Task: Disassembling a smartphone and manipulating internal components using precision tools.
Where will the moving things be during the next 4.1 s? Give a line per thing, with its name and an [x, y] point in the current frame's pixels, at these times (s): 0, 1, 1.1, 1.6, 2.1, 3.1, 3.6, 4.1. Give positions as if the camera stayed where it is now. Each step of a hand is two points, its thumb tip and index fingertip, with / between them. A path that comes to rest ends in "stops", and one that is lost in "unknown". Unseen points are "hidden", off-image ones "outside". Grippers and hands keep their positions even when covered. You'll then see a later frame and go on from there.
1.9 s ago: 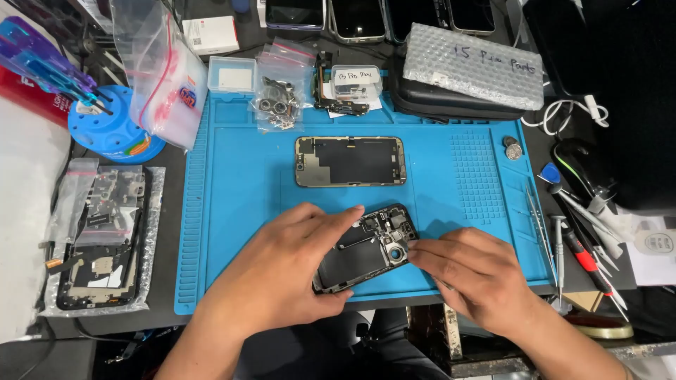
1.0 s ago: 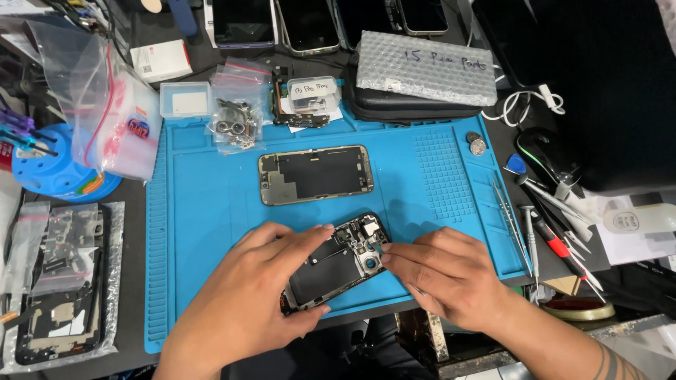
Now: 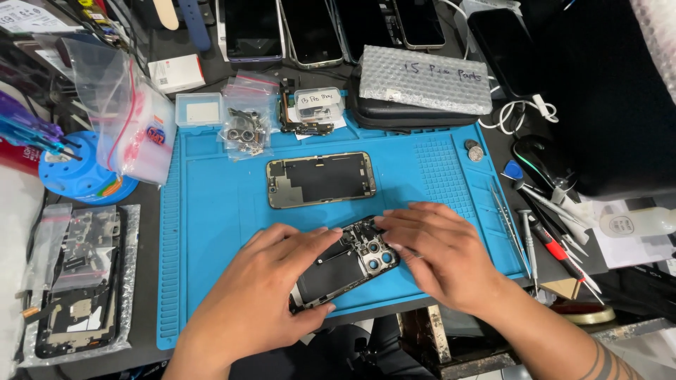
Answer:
opened smartphone housing: [341, 264] [339, 259] [340, 260] [346, 259] [352, 259] [353, 257] [350, 259] [386, 267]
small black speaker module: [372, 225] [387, 161] stops
flat metal pry tool: [414, 254] [405, 163] [415, 155] [479, 227] [524, 218] [543, 224] [582, 206] [427, 323]
left hand: [332, 310]/[339, 231] [329, 305]/[341, 233] [327, 304]/[341, 234] [333, 301]/[339, 228] [338, 298]/[342, 234] [345, 289]/[343, 233] [342, 295]/[338, 235] [397, 312]/[351, 243]
right hand: [400, 248]/[384, 240] [402, 173]/[398, 164] [411, 164]/[403, 159] [472, 240]/[475, 247] [490, 220]/[495, 220] [512, 224]/[514, 223] [582, 208]/[565, 209] [409, 321]/[382, 282]

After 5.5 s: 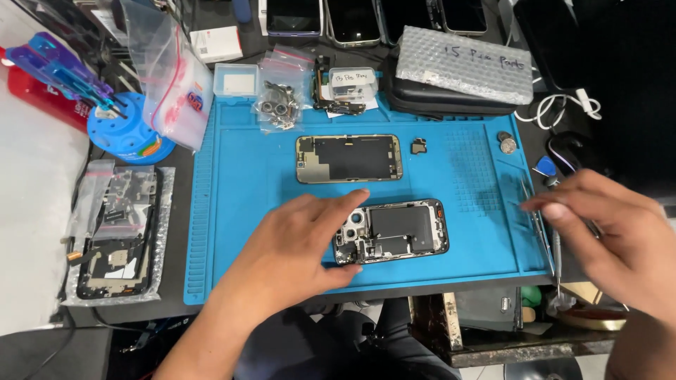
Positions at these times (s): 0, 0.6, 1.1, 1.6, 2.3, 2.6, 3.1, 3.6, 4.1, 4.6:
black tweezers with white tips: hidden hidden hidden hidden hidden hidden [590, 211] [612, 208] [571, 203] [494, 270]
left hand: [355, 269]/[364, 195] [346, 273]/[358, 197] [344, 270]/[355, 197] [349, 272]/[359, 202] [344, 270]/[356, 202] [347, 271]/[356, 200] [347, 272]/[356, 202] [345, 270]/[354, 204] [342, 272]/[354, 203] [343, 272]/[344, 218]
right hand: [549, 207]/[524, 204] [480, 237]/[482, 207] [636, 254]/[650, 244] [511, 267]/[503, 251] [570, 226]/[575, 212] [605, 258]/[603, 248] [588, 222]/[590, 219] [621, 199]/[620, 191] [540, 207]/[539, 190] [486, 294]/[476, 272]

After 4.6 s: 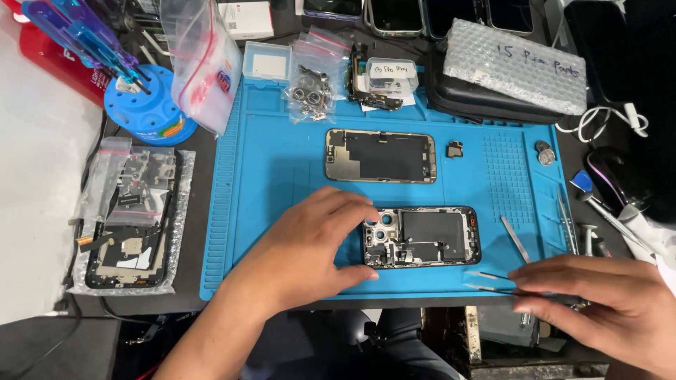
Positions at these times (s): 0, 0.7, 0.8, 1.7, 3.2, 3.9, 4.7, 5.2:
black tweezers with white tips: [533, 288] [484, 279] [464, 269] [432, 259] stops
right hand: [523, 313]/[514, 288] [477, 290]/[457, 256] [459, 274]/[440, 251] [440, 260]/[410, 244] [439, 264]/[411, 248] [434, 261]/[410, 246] [448, 259]/[414, 243] [441, 263]/[410, 245]

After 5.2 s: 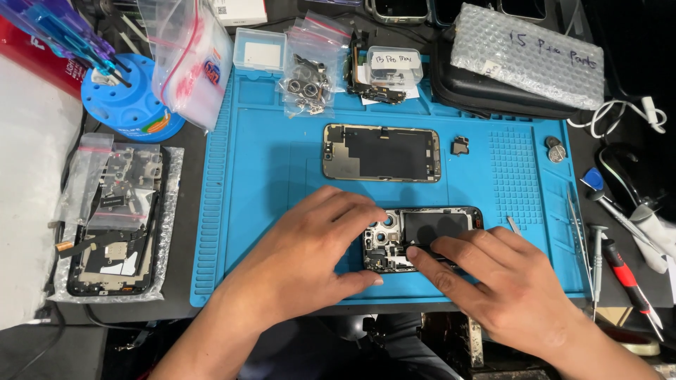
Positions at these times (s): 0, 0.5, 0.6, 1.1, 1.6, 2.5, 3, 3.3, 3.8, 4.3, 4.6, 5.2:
opened smartphone housing: [424, 240] [423, 241] [423, 240] [424, 243] [427, 247] [428, 249] [428, 249] [430, 249] [432, 245] stops
black tweezers with white tips: [433, 264] [434, 265] [434, 266] [472, 246] [558, 186] [545, 175] [549, 169] [563, 171] [608, 183] [605, 181] [604, 183] [601, 189]
front camera module with flex cable: [393, 254] [393, 254] [392, 254] [411, 227] [495, 163] [479, 158] stops
left hand: [377, 280]/[381, 218] [377, 282]/[386, 204] [377, 283]/[386, 201] [377, 289]/[393, 194] [376, 288]/[387, 198] [376, 289]/[391, 202] [375, 290]/[390, 202] [377, 290]/[392, 201] [377, 288]/[394, 196] [375, 284]/[404, 206] stops
right hand: [445, 268]/[412, 248] [445, 269]/[410, 251] [446, 267]/[413, 252] [471, 247]/[459, 234] [548, 185]/[534, 173] [533, 179]/[520, 165] [533, 173]/[523, 158] [550, 176]/[541, 161] [595, 185]/[605, 157] [595, 184]/[608, 154] [594, 184]/[607, 154] [587, 188]/[598, 157]

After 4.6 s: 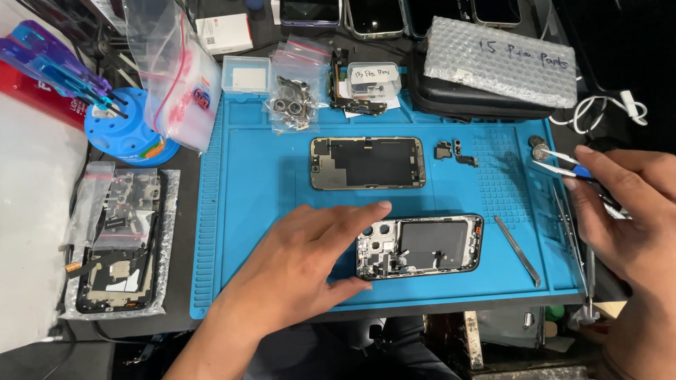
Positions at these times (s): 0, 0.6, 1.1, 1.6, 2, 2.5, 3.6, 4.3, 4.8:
opened smartphone housing: [418, 247] [420, 247] [421, 251] [420, 253] [416, 253] [413, 245] [423, 240] [426, 207] [424, 231]
black tweezers with white tips: [584, 175] [580, 182] [574, 181] [569, 180] [568, 181] [543, 200] [510, 230] [493, 263] [542, 242]
left hand: [364, 285]/[381, 208] [366, 284]/[382, 209] [377, 298]/[385, 241] [380, 299]/[387, 241] [387, 303]/[380, 233] [364, 288]/[374, 200] [366, 269]/[383, 209] [393, 226]/[408, 228] [378, 228]/[350, 248]
right hand: [575, 177]/[583, 147] [568, 181]/[574, 151] [563, 182]/[567, 153] [558, 182]/[564, 153] [553, 183]/[558, 155] [546, 206]/[537, 182] [485, 235]/[469, 221] [447, 285]/[448, 255] [542, 240]/[500, 230]

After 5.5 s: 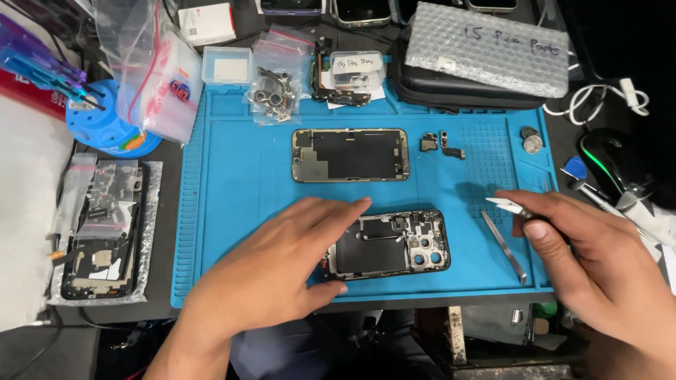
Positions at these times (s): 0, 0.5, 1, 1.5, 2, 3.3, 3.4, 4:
black tweezers with white tips: [533, 216] [444, 250] [406, 241] [405, 241] [406, 239] [582, 186] [581, 185] [554, 196]
left hand: [341, 289]/[366, 203] [336, 288]/[341, 225] [339, 285]/[336, 224] [337, 285]/[334, 230] [338, 288]/[333, 232] [342, 281]/[334, 225] [343, 281]/[333, 227] [337, 280]/[337, 215]
right hand: [532, 226]/[503, 192] [451, 269]/[428, 238] [417, 243]/[393, 231] [416, 243]/[393, 230] [422, 241]/[397, 230] [562, 200]/[592, 171] [562, 199]/[590, 167] [550, 216]/[552, 181]

